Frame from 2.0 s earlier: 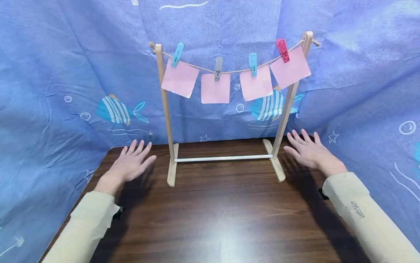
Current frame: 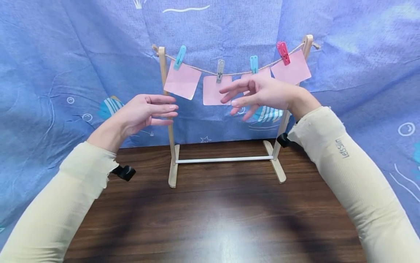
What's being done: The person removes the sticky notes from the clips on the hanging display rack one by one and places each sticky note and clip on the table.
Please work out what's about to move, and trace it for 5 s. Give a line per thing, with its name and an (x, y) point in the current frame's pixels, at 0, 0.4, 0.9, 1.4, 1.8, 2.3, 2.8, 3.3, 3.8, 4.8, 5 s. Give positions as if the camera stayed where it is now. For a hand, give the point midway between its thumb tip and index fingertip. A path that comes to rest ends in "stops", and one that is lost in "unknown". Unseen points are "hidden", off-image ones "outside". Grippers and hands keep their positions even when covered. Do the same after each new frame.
light blue clothespin: (180, 58) (180, 58) (180, 58) (180, 58) (181, 59) (179, 62) (178, 65) (178, 64) (180, 66) (185, 66) (189, 60)
left hand: (173, 103) (175, 97) stops
right hand: (227, 97) (205, 73) (194, 64) (187, 59) (184, 55) (176, 50) (175, 54) (177, 58) (183, 60) (191, 56) (196, 51)

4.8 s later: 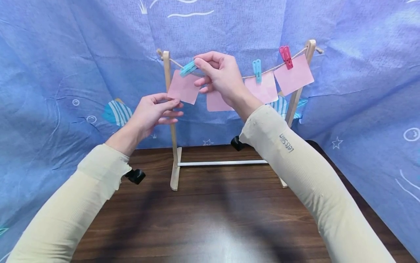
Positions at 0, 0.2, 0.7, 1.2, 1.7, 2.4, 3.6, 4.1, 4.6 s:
pink sticky note: (184, 87) (184, 87) (187, 91) (185, 112) (190, 141) (191, 167) (192, 180) (191, 180) (193, 183)
light blue clothespin: (188, 69) (192, 63) (202, 70) (220, 94) (240, 121) (259, 158) (266, 172) (266, 174) (269, 176)
left hand: (179, 99) (179, 98) (180, 101) (173, 118) (177, 140) (183, 166) (185, 177) stops
right hand: (194, 59) (199, 54) (209, 62) (226, 91) (247, 121) (266, 159) (272, 173) (272, 174) (276, 173)

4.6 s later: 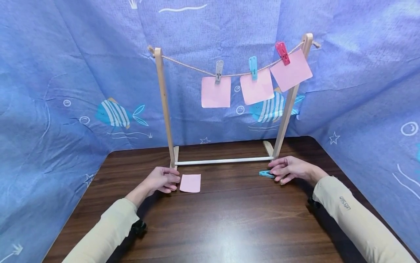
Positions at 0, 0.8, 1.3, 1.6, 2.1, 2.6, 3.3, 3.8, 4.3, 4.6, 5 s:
left hand: (178, 178) (179, 175) (181, 167) (184, 159) (192, 141) (199, 117) (200, 100) (204, 96) stops
right hand: (273, 170) (272, 166) (265, 163) (257, 158) (245, 147) (237, 126) (239, 91) (236, 80) (233, 71) (230, 68) (224, 66)

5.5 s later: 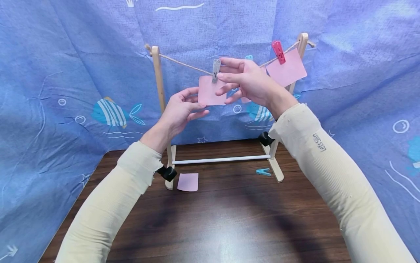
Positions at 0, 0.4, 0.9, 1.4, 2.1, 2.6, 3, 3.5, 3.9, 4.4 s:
gray clothespin: (217, 70) (217, 73) (219, 73) (219, 72) (219, 77) (219, 76) (219, 76) (219, 75) (222, 68) (229, 68)
right hand: (219, 65) (215, 67) (217, 66) (220, 61) (222, 75) (225, 73) (225, 72) (227, 71) (230, 65) (239, 65)

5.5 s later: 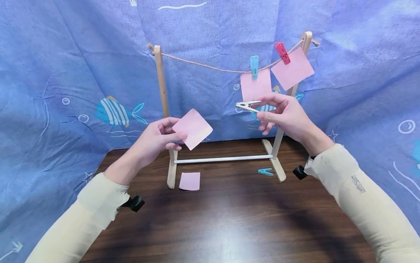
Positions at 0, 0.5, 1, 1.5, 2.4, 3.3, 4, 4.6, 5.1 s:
pink sticky note: (192, 129) (189, 139) (189, 167) (184, 185) (183, 199) (182, 201) (184, 201) (188, 206) (188, 206)
gray clothespin: (248, 107) (248, 121) (245, 142) (247, 158) (257, 177) (261, 185) (264, 186) stops
left hand: (185, 130) (181, 141) (182, 167) (178, 184) (179, 197) (176, 196) (175, 193) (174, 188) (174, 186)
right hand: (258, 109) (257, 124) (252, 145) (254, 160) (261, 179) (267, 185) (270, 186) (271, 183) (270, 179)

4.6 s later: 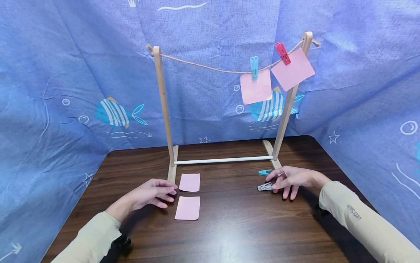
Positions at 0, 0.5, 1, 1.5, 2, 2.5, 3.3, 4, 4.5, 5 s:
left hand: (173, 190) (173, 188) (173, 187) (177, 179) (186, 168) (195, 151) (212, 128) (221, 97) (228, 86) (235, 82)
right hand: (271, 186) (271, 181) (270, 178) (270, 174) (266, 166) (261, 153) (260, 129) (267, 80) (271, 65) (267, 64)

